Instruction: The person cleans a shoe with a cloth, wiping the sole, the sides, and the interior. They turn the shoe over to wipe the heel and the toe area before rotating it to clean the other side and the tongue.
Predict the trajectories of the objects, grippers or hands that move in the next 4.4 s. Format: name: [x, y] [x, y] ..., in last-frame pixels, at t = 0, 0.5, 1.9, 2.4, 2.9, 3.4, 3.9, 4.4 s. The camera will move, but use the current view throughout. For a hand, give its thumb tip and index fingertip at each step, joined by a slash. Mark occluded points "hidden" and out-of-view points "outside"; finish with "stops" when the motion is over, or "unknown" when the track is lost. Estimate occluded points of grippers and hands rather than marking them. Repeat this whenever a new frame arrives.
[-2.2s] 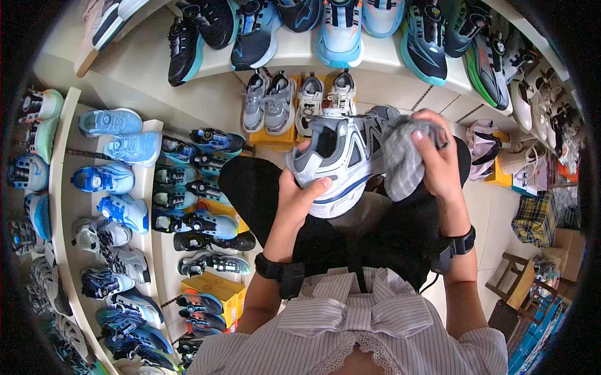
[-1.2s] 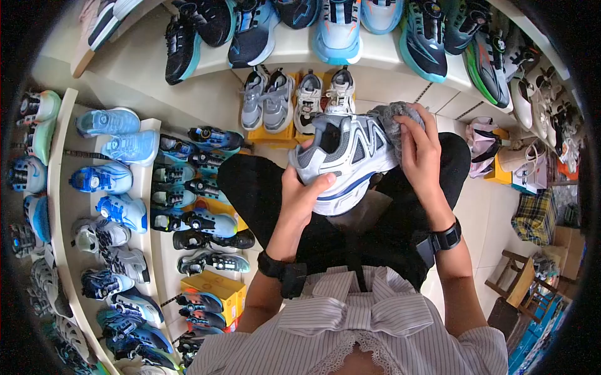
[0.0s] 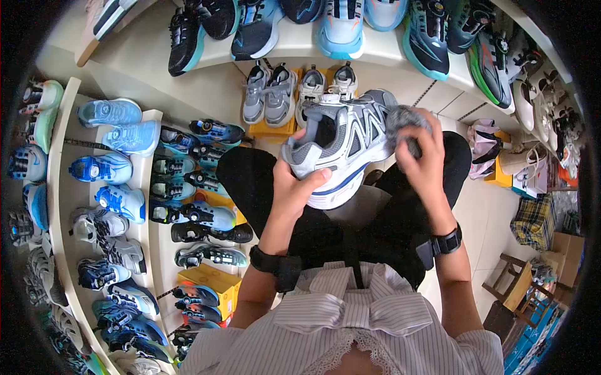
gray and white sneaker: [343, 143] [367, 166] [371, 165] [358, 157] [362, 157] stops
gray cloth: [406, 128] hidden [464, 128] [432, 111] [403, 114] [408, 120] [406, 107] [406, 108]
left hand: [327, 170]/[307, 133] [316, 203]/[308, 136] [299, 200]/[336, 174] [314, 201]/[331, 160] [330, 202]/[331, 152] [342, 200]/[338, 154] [338, 201]/[337, 155] [333, 204]/[333, 158]
right hand: [401, 145]/[404, 134] [444, 124]/[432, 120] [484, 144]/[476, 108] [434, 127]/[456, 78] [407, 136]/[405, 95] [414, 139]/[400, 111] [417, 126]/[403, 104] [417, 131]/[403, 104]

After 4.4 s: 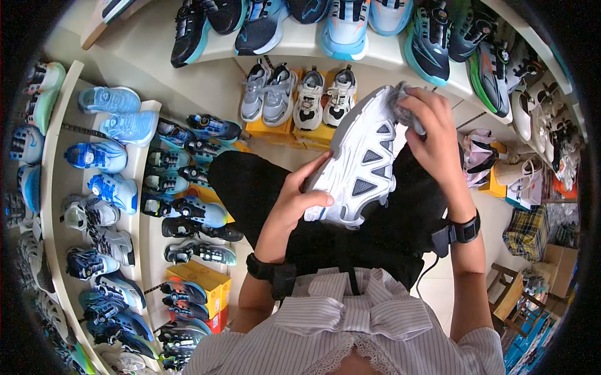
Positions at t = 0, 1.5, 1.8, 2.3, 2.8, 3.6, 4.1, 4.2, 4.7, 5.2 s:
gray and white sneaker: [359, 160] [352, 153] [348, 152] [349, 136] [329, 134] [344, 147] [331, 140] [336, 143] [341, 150] [332, 140]
gray cloth: [406, 110] [386, 143] [364, 147] [358, 171] [347, 183] [388, 116] [392, 132] [400, 125] [403, 127] [391, 175]
left hand: [328, 201]/[330, 156] [331, 187]/[328, 151] [343, 181]/[333, 150] [338, 170]/[319, 144] [310, 147]/[329, 139] [308, 177]/[321, 152] [291, 157]/[319, 148] [294, 159]/[323, 154] [300, 154]/[341, 159] [304, 154]/[325, 149]
right hand: [415, 132]/[402, 105] [396, 165]/[380, 140] [372, 171]/[352, 151] [364, 185]/[349, 155] [357, 201]/[342, 177] [400, 135]/[387, 106] [373, 156]/[387, 132] [384, 142]/[395, 125] [388, 136]/[402, 124] [400, 183]/[385, 157]

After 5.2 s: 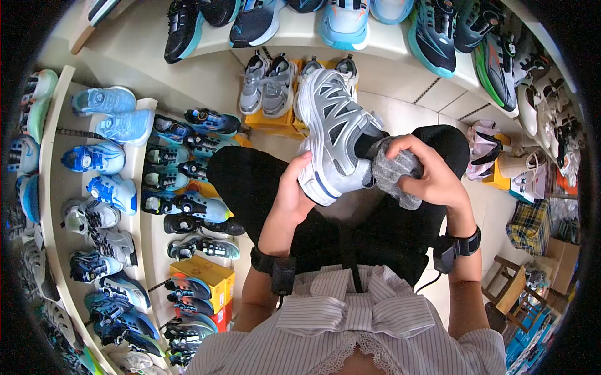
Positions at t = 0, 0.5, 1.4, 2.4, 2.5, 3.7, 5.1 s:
gray and white sneaker: [334, 135] [336, 130] [330, 133] [373, 114] [376, 117] [341, 122] [365, 133]
gray cloth: [396, 172] [383, 139] [438, 122] [433, 154] [432, 159] [362, 152] [411, 102]
left hand: [304, 151]/[327, 143] [317, 156]/[331, 147] [286, 152]/[309, 145] [298, 141]/[303, 98] [328, 169]/[307, 95] [332, 138]/[322, 120] [331, 169]/[338, 147]
right hand: [406, 180]/[391, 153] [384, 159]/[389, 142] [441, 116]/[440, 100] [448, 103]/[428, 106] [447, 106]/[427, 110] [362, 166]/[361, 136] [416, 118]/[406, 86]

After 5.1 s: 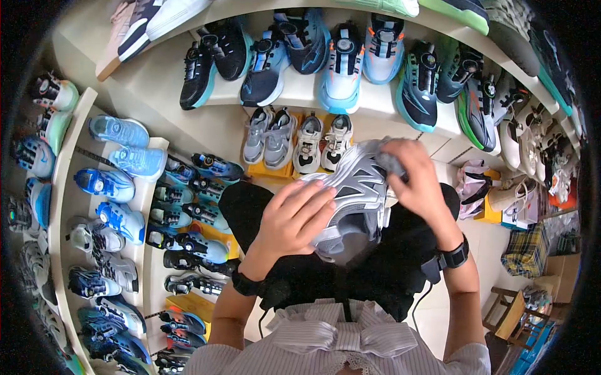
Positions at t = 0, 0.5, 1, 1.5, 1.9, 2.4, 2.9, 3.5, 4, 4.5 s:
gray and white sneaker: [350, 192] [340, 191] [347, 202] [343, 194] [346, 201] [345, 203] [339, 197] [332, 196] [330, 197] [334, 206]
gray cloth: [391, 162] [393, 167] [379, 176] [384, 162] [370, 169] [365, 170] [413, 157] [407, 149] [402, 147] [374, 174]
left hand: [322, 222]/[328, 204] [315, 224]/[317, 204] [319, 229]/[326, 209] [318, 229]/[320, 203] [319, 225]/[326, 210] [321, 229]/[328, 215] [305, 232]/[306, 204] [315, 236]/[290, 194] [316, 237]/[290, 193] [325, 237]/[303, 194]
right hand: [395, 176]/[386, 150] [392, 175]/[388, 143] [386, 188]/[369, 177] [393, 175]/[380, 156] [383, 184]/[364, 169] [378, 178]/[359, 171] [417, 142]/[418, 122] [400, 169]/[400, 146] [397, 173]/[394, 151] [379, 204]/[370, 191]

